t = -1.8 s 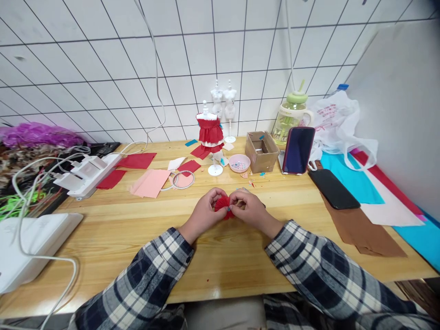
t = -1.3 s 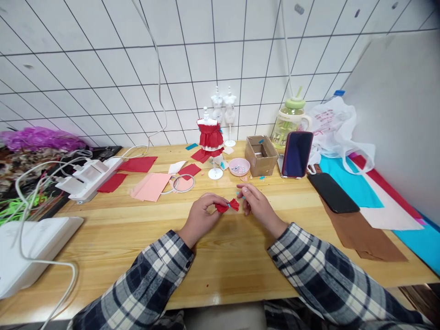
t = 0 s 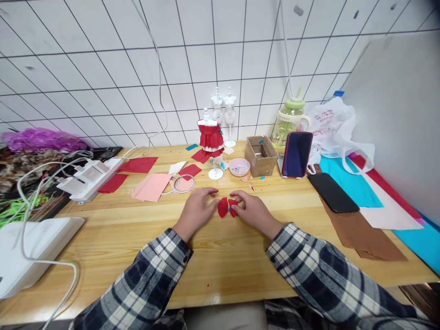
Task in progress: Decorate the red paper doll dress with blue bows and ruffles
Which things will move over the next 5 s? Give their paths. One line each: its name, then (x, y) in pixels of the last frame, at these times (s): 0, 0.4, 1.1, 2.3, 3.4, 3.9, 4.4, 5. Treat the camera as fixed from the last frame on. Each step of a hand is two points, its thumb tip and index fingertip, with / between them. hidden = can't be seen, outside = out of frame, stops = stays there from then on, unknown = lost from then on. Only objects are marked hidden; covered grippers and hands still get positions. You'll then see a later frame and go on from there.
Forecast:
white tape roll: (184, 183) (186, 186) (220, 198) (214, 196) (186, 186) stops
short white tape strip: hidden hidden hidden hidden (235, 201) (229, 205) (225, 199) (227, 202)
left hand: (216, 200)/(216, 192) (186, 193)/(186, 193) (229, 214)/(231, 205) (221, 207)/(223, 205) (203, 189)/(204, 188) (229, 209)/(230, 211) (223, 204)/(229, 205) (228, 209)/(233, 209)
right hand: (234, 206)/(230, 196) (238, 200)/(234, 194) (228, 205)/(226, 190) (231, 204)/(230, 205) (236, 201)/(236, 202) (232, 205)/(233, 206) (235, 201)/(232, 199) (232, 207)/(229, 206)

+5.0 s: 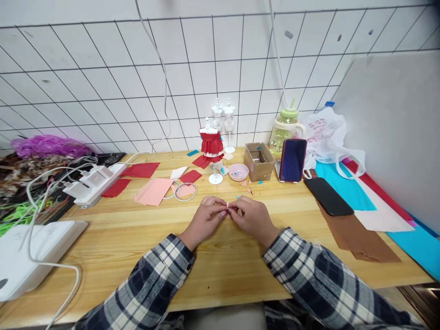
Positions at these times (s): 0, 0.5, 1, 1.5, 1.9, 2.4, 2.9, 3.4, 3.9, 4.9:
short white tape strip: (228, 205) (225, 207) (225, 206) (226, 210) (234, 202) (257, 158) hidden hidden hidden hidden
left hand: (228, 212)/(233, 211) (225, 210)/(226, 212) (222, 209)/(227, 210) (225, 213)/(227, 215) (225, 212)/(231, 214) (224, 213)/(230, 214) (224, 212)/(230, 213) (222, 210)/(226, 210) (225, 210)/(228, 210) (226, 221)/(226, 201)
right hand: (231, 210)/(229, 209) (229, 210)/(225, 210) (229, 210)/(224, 209) (229, 213)/(228, 213) (238, 203)/(239, 203) (263, 158)/(264, 160) (266, 162)/(260, 157) (227, 207)/(225, 204) (229, 208)/(227, 209) (236, 206)/(235, 182)

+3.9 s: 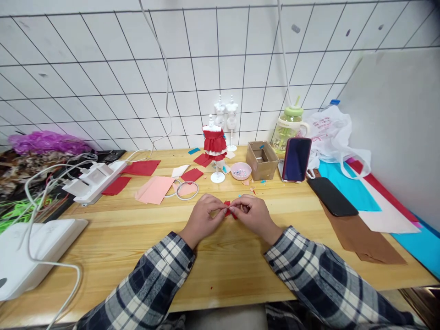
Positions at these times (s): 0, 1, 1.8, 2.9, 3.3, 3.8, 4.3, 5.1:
red pleated paper bow with blue center: (229, 208) (228, 206) (224, 210) (222, 209) (219, 206) (223, 208) stops
left hand: (228, 210)/(231, 209) (229, 220)/(229, 200) (225, 208)/(222, 214) (225, 207)/(223, 210) (223, 205)/(222, 206) (226, 208)/(225, 210) (224, 212)/(224, 213) (223, 204)/(222, 205)
right hand: (232, 208)/(230, 208) (239, 206)/(238, 181) (233, 208)/(230, 207) (229, 212)/(223, 208) (229, 216)/(219, 208) (232, 211)/(223, 207) (238, 209)/(226, 206) (229, 212)/(227, 201)

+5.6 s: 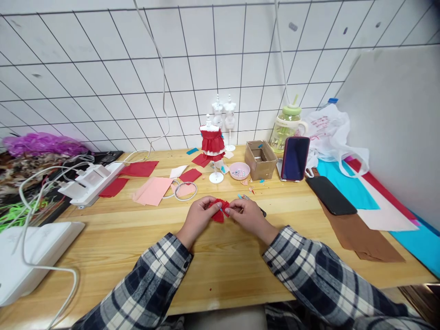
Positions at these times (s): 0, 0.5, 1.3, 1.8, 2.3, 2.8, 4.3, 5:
red pleated paper bow with blue center: (221, 210) (222, 213) (223, 213) (224, 213) (225, 210) (228, 215) (233, 183) (227, 145)
mini mannequin in red paper dress: (212, 144) (212, 144) (212, 144) (212, 144) (212, 144) (212, 144) (212, 144) (224, 148)
left hand: (223, 204)/(221, 205) (225, 210)/(224, 209) (226, 208)/(225, 208) (225, 209)/(225, 206) (228, 211)/(225, 214) (228, 215)/(228, 219) (213, 190)/(214, 183) (225, 178)/(227, 182)
right hand: (226, 210)/(227, 213) (228, 211)/(227, 201) (227, 211)/(228, 210) (226, 210)/(228, 208) (227, 208)/(228, 205) (229, 209)/(231, 210) (235, 182)/(234, 182) (230, 142)/(232, 142)

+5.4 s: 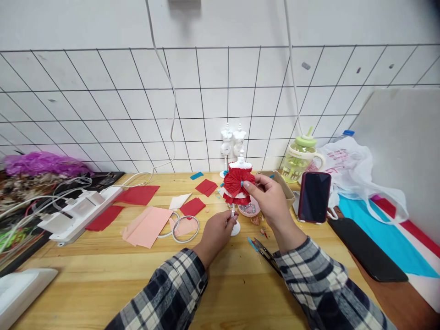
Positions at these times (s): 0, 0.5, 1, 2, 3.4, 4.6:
red pleated paper bow with blue center: (240, 183) (241, 187) (236, 185) (229, 190) stops
white tape roll: (186, 229) (186, 229) (186, 229) (186, 229) (185, 221) (168, 227)
mini mannequin in red paper dress: (238, 186) (241, 189) (234, 187) (229, 191) stops
small pink paper sheet: (185, 227) (185, 227) (185, 227) (185, 227) (192, 231) (215, 252)
left hand: (236, 217)/(238, 222) (237, 220)/(238, 225) (236, 218)/(237, 222) (231, 217)/(230, 220) (188, 228)/(189, 224) (222, 263)/(222, 247)
right hand: (244, 182)/(244, 182) (245, 185)/(250, 187) (248, 191)/(248, 192) (248, 243)/(244, 238) (264, 249)/(263, 248) (263, 251)/(253, 244)

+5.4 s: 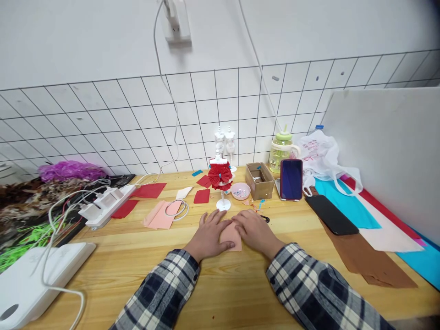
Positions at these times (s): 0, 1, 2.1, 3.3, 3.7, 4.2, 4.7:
small pink paper sheet: (230, 237) (228, 226) (228, 230) (221, 229) (222, 228) stops
black thread snips: (263, 218) (263, 218) (263, 218) (248, 214) (243, 215) (246, 209) (248, 206)
left hand: (234, 246)/(233, 222) (225, 235)/(220, 214) (228, 228)/(227, 210) (223, 218)/(223, 222) (224, 219)/(223, 223) (226, 196)/(219, 192) (223, 194)/(224, 195)
right hand: (238, 226)/(233, 219) (239, 234)/(235, 230) (235, 225)/(235, 225) (246, 215)/(246, 213) (242, 216)/(244, 222) (248, 215)/(247, 210) (250, 210)/(248, 205)

